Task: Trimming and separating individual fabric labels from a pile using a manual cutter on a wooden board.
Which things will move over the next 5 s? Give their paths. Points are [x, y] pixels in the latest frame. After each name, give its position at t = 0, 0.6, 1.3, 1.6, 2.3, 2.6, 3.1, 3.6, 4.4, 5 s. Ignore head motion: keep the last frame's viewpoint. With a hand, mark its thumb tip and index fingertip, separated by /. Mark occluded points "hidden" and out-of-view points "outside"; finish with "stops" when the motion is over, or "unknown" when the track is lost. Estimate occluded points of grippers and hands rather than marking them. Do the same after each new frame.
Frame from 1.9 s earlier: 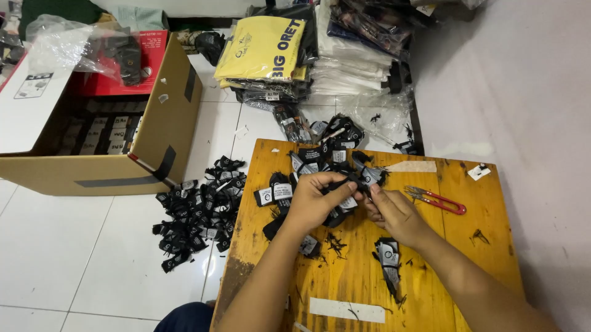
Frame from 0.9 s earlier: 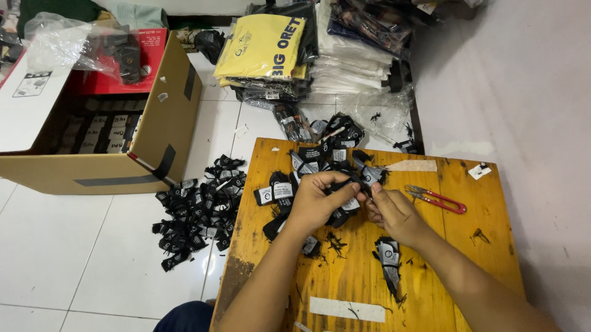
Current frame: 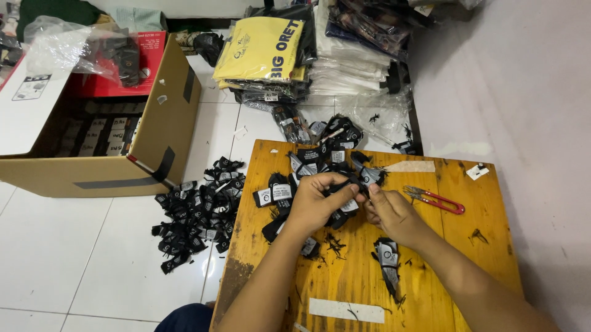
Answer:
black thread snips: [365, 192] [366, 191] [366, 193] [366, 193] [365, 193] [366, 192] [392, 186] [390, 184] [399, 187] [393, 196]
left hand: [358, 191]/[358, 188] [360, 193]/[360, 190] [360, 193]/[360, 191] [359, 194]/[359, 191] [362, 196]/[362, 191] [360, 196]/[361, 191] [359, 197]/[358, 193] [359, 200]/[359, 193] [347, 181]/[358, 184] [342, 181]/[351, 171]
right hand: [374, 178]/[380, 219] [374, 178]/[379, 215] [371, 178]/[378, 218] [372, 178]/[380, 218] [370, 178]/[376, 216] [375, 174]/[373, 213] [361, 193]/[366, 183] [360, 190]/[361, 181] [363, 190]/[367, 183] [360, 196]/[358, 193]

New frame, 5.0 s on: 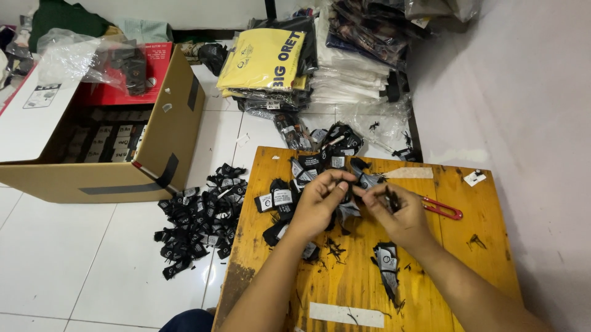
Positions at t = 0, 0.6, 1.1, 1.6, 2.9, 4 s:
black thread snips: [392, 199] [393, 196] [394, 193] [367, 194] stops
left hand: [343, 185]/[352, 175] [362, 195]/[363, 186] [354, 200]/[358, 193] [353, 195]/[354, 189] stops
right hand: [360, 199]/[359, 197] [368, 197]/[366, 191] [368, 193]/[366, 190] [377, 184]/[370, 216] [372, 179]/[383, 219] [370, 180]/[380, 219]

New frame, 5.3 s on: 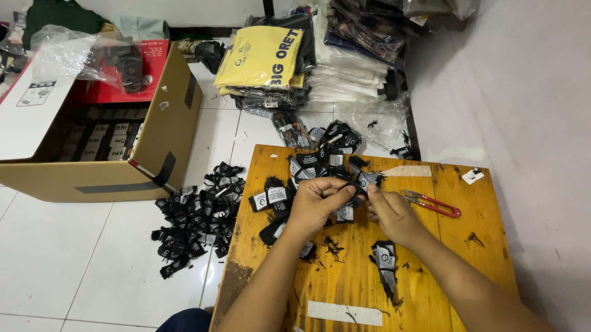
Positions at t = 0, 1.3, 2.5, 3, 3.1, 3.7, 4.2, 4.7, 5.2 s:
black thread snips: [363, 192] [364, 193] [366, 192] [363, 194] [363, 194] [365, 194] [364, 196] [364, 196] [391, 187]
left hand: [351, 193]/[351, 187] [353, 196]/[355, 193] [352, 195]/[353, 193] [352, 196]/[352, 192] [352, 196]/[353, 192] [351, 197]/[353, 196] [355, 198]/[356, 198] stops
right hand: [370, 179]/[377, 221] [374, 178]/[376, 219] [371, 178]/[382, 216] [369, 179]/[381, 219] [369, 180]/[381, 220] [369, 184]/[381, 225] [370, 183]/[379, 223] [369, 183]/[371, 219] [367, 191]/[365, 184]

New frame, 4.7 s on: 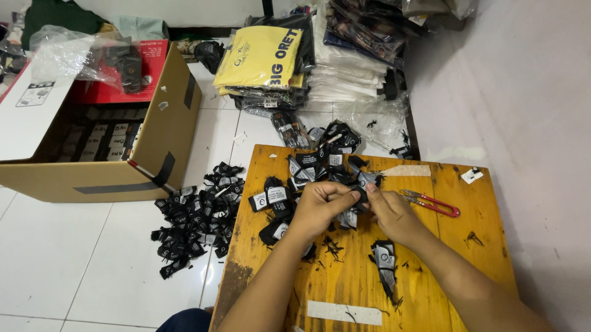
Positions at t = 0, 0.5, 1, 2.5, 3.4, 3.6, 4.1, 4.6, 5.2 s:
black and white fabric label bundle: [348, 206] [351, 208] [350, 210] [307, 237] [287, 246] [287, 244] [270, 236] [265, 250] [265, 254]
black thread snips: [364, 195] [391, 185] [397, 179] [342, 240] [325, 250] [323, 243] [321, 233] [309, 246] [304, 249]
left hand: [355, 198]/[356, 196] [355, 191]/[357, 200] [353, 191]/[355, 203] [307, 226]/[311, 220] [289, 236]/[293, 231] [288, 232]/[294, 227] [271, 224]/[280, 228] [264, 239]/[274, 241] [264, 242]/[273, 244]
right hand: [369, 182]/[371, 218] [367, 189]/[365, 183] [374, 186]/[373, 182] [348, 228]/[327, 233] [325, 236]/[322, 262] [319, 230]/[318, 254] [322, 223]/[315, 240] [307, 235]/[313, 260] [301, 238]/[307, 263]

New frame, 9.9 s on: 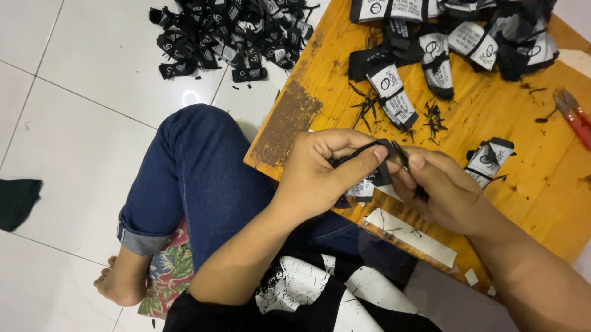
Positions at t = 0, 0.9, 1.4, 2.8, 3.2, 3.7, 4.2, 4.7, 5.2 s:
black and white fabric label bundle: [371, 171] [370, 171] [379, 155] [374, 165] [406, 144] [392, 153] [395, 157] [387, 171] [388, 164]
black thread snips: [409, 171] [444, 150] [436, 169] [450, 165] [470, 130] [476, 160] [457, 169] [436, 204] [439, 192]
left hand: [380, 156]/[388, 155] [378, 192]/[396, 160] [374, 146]/[384, 147] [382, 177]/[387, 166] [388, 186]/[388, 140] [385, 178]/[383, 141] [371, 165]/[381, 146] [383, 172]/[372, 151] [382, 159]/[358, 155]
right hand: [414, 154]/[408, 188] [401, 153]/[407, 146] [374, 182]/[411, 148] [404, 157]/[411, 118] [432, 125]/[437, 120] [433, 146]/[447, 112] [412, 149]/[413, 139] [412, 168]/[395, 187] [400, 171]/[396, 181]

